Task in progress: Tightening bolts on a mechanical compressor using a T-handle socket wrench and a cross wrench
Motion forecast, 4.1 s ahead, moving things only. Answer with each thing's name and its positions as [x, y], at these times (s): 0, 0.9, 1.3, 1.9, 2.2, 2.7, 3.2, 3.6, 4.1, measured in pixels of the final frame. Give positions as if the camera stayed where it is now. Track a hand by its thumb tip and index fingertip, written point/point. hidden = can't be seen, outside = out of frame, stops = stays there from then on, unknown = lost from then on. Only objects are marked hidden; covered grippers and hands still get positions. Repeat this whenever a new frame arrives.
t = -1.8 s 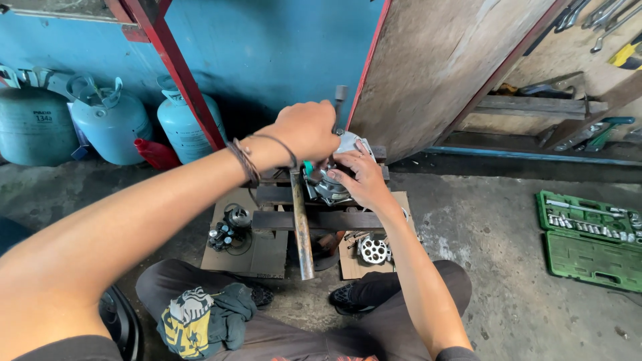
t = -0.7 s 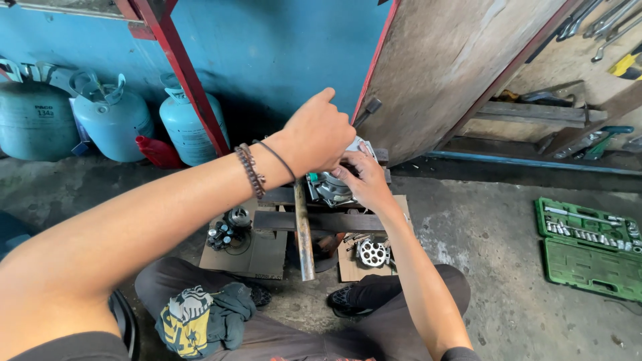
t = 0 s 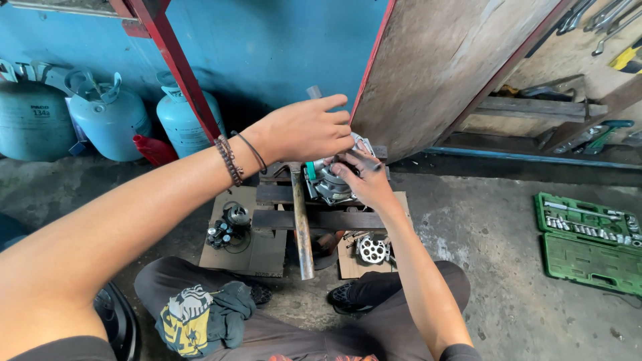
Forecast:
Y-shaped metal socket wrench: [343, 137] [342, 136] [347, 143] [352, 153] [354, 147] [336, 145] [343, 141] stops
left hand: [346, 143]/[340, 138] [349, 131]/[334, 145] [342, 156]/[356, 148] [350, 161]/[347, 157] [358, 159]/[347, 153] [335, 155]/[337, 157] [346, 158]/[339, 151] [350, 162]/[338, 151] [348, 158]/[337, 150]
right hand: [331, 166]/[333, 163] [330, 171]/[335, 166] [334, 172]/[335, 165] [337, 172]/[338, 167] [335, 169]/[331, 167] [330, 172]/[334, 167] [347, 169]/[351, 148] [335, 171]/[342, 158] [332, 176]/[341, 163]

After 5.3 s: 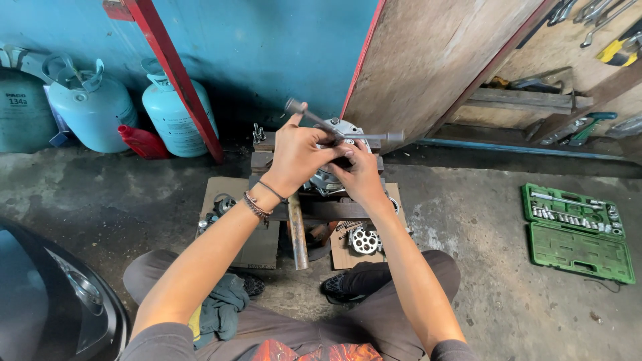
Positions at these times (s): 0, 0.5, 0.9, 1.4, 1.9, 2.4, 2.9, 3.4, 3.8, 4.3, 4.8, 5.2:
Y-shaped metal socket wrench: [339, 135] [339, 139] [323, 140] [327, 138] [348, 138] [337, 139] [333, 130] [346, 136] [347, 140] [278, 92] [162, 166] [188, 187]
left hand: [347, 147]/[337, 146] [353, 150]/[342, 152] [336, 145]/[335, 155] [336, 149]/[322, 154] [349, 151]/[345, 143] [331, 151]/[354, 144] [343, 146]/[331, 141] [333, 151]/[337, 145] [345, 154]/[342, 143] [300, 107]/[300, 102] [166, 172]/[182, 166] [191, 192]/[203, 188]
right hand: [328, 162]/[331, 158] [328, 161]/[327, 159] [326, 163]/[328, 155] [323, 165]/[330, 156] [326, 162]/[327, 158] [325, 165]/[325, 159] [323, 163]/[329, 155] [323, 167]/[327, 160] [328, 167]/[333, 161] [321, 146]/[322, 130] [283, 120]/[289, 125] [281, 125]/[284, 123]

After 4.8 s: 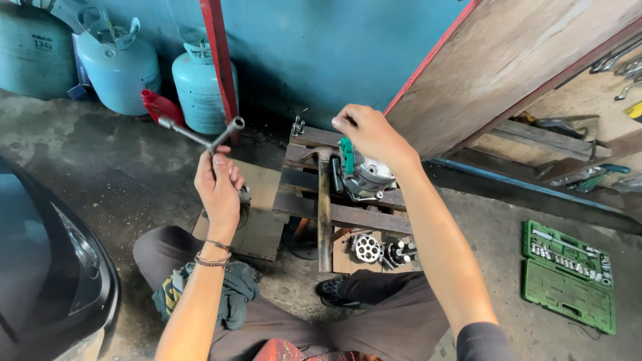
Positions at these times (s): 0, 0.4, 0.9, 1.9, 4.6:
Y-shaped metal socket wrench: [212, 146] [222, 170] [232, 178] [236, 181] [356, 135]
dark steel bolt: hidden hidden hidden [310, 132] [301, 122]
left hand: [216, 154]/[230, 150] [225, 175]/[236, 173] [235, 183]/[245, 179] [239, 187]/[249, 183] unknown
right hand: [338, 123]/[340, 129] [321, 124]/[325, 123] [319, 121]/[315, 122] [316, 136]/[314, 128] [393, 117]/[388, 115]

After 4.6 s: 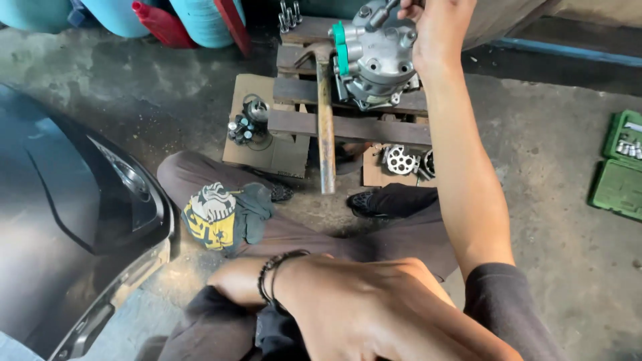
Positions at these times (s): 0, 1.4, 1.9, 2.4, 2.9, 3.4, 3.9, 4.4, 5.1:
Y-shaped metal socket wrench: [386, 10] outside outside outside outside outside outside outside outside

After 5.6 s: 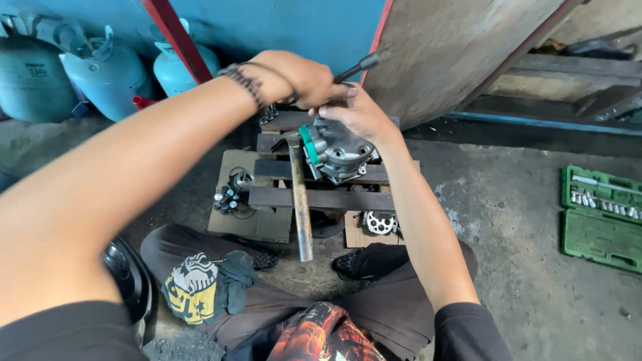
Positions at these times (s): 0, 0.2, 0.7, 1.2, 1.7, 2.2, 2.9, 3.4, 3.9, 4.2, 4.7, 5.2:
Y-shaped metal socket wrench: [331, 82] [332, 73] [328, 77] [326, 73] [328, 60] [325, 81] [326, 83] [324, 72] [326, 76] [335, 75] [324, 80] [330, 89]
left hand: [350, 91]/[304, 114] [357, 64]/[328, 99] [306, 48]/[354, 13] [333, 82]/[320, 68] [340, 49]/[320, 49] [318, 82]/[335, 58] [331, 85]/[322, 79] [332, 64]/[307, 50] [314, 73]/[334, 70] [334, 78]/[307, 73] [332, 60]/[307, 63] [324, 77]/[319, 69]
right hand: [324, 115]/[312, 102] [320, 103]/[317, 97] [324, 98]/[314, 93] [318, 96]/[313, 91] [316, 104]/[317, 95] [315, 101]/[313, 88] [314, 106]/[315, 97] [317, 104]/[315, 94] [321, 105]/[318, 97] [318, 110]/[321, 103] [312, 107]/[314, 101] [318, 107]/[315, 97]

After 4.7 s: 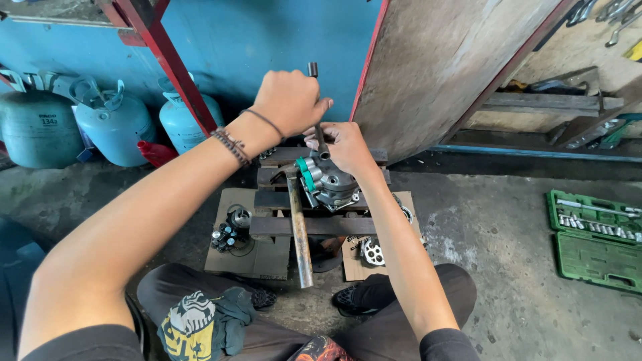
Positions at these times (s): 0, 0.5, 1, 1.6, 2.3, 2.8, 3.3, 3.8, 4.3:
left hand: [324, 103]/[302, 107] [317, 118]/[312, 111] [319, 112]/[303, 110] [310, 121]/[315, 109] [311, 109]/[299, 110] [313, 122]/[314, 113] [314, 106]/[300, 108] [308, 126]/[325, 107] [313, 108]/[297, 114]

